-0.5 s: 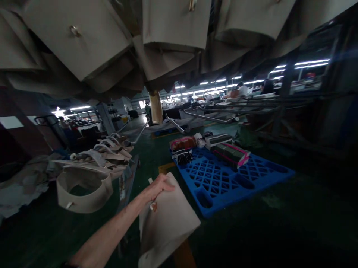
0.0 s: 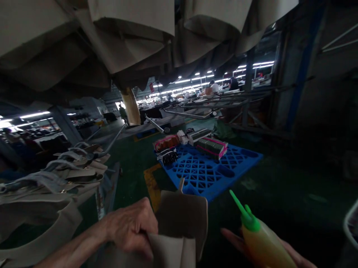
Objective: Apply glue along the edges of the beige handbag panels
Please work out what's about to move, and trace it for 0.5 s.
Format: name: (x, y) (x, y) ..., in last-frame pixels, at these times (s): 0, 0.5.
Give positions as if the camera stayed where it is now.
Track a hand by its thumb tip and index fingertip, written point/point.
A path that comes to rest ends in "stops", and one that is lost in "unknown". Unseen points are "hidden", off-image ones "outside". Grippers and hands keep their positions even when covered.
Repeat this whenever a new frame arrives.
beige handbag panel with gold clasp: (176, 231) (199, 243)
left hand: (154, 254)/(139, 248) (164, 254)/(150, 261)

